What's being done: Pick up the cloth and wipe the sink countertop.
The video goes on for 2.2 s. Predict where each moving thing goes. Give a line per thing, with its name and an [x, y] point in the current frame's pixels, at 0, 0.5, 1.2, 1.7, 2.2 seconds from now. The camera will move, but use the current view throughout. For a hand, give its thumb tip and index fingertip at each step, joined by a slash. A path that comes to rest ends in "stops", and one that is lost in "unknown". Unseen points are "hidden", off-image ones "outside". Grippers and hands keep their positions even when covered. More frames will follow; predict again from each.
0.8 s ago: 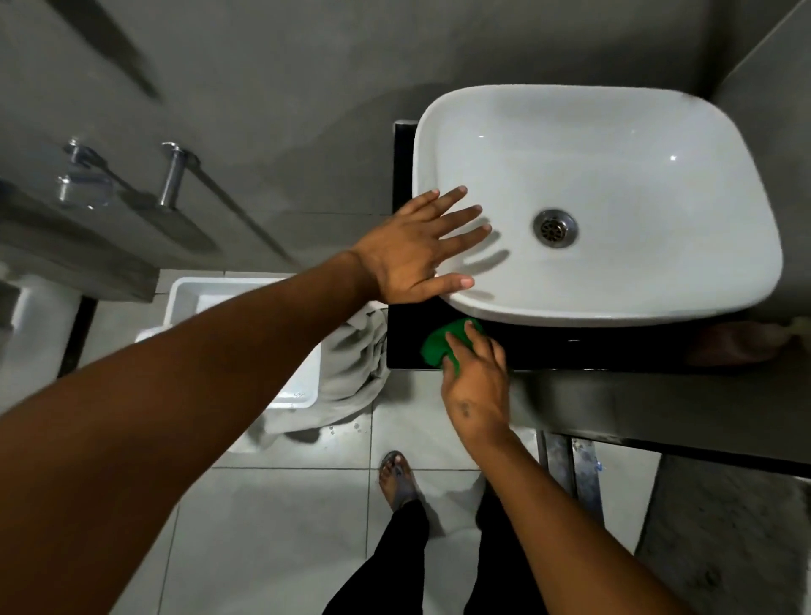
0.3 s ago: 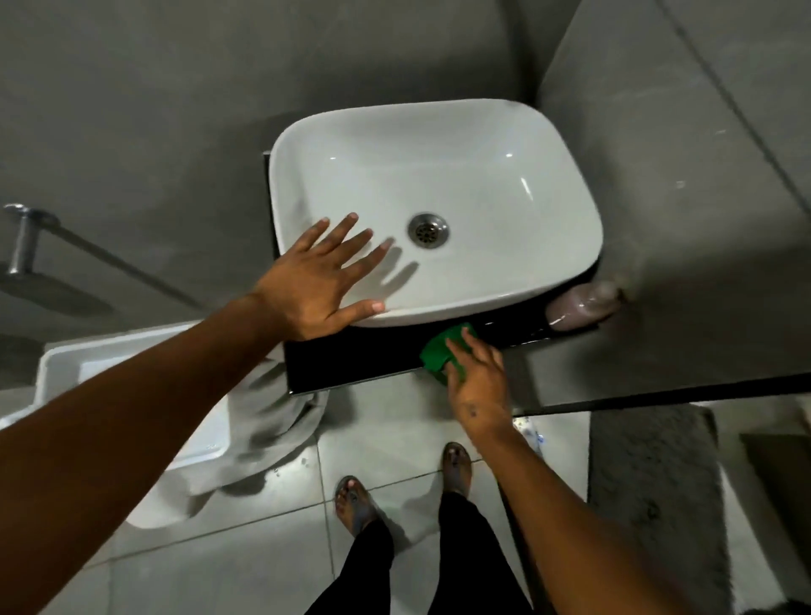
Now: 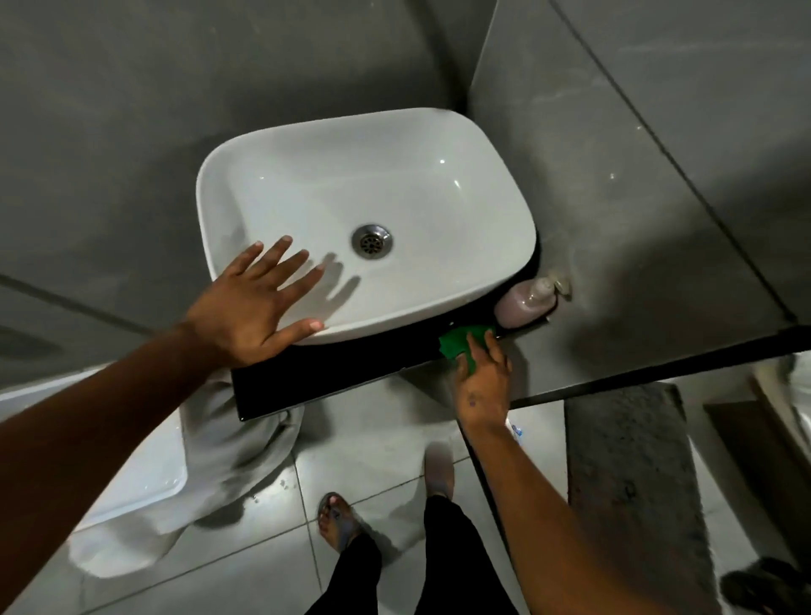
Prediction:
green scrubbing cloth: [464, 344] [423, 350] [318, 378] [110, 426] [114, 447]
left hand: [316, 319]/[316, 266] [316, 321]/[313, 270] [282, 314]/[276, 257] [94, 490]/[68, 480] [124, 496]/[94, 487]
right hand: [464, 362]/[468, 345] [420, 361]/[426, 345] [310, 395]/[320, 370] [118, 440]/[111, 417] [127, 459]/[115, 436]

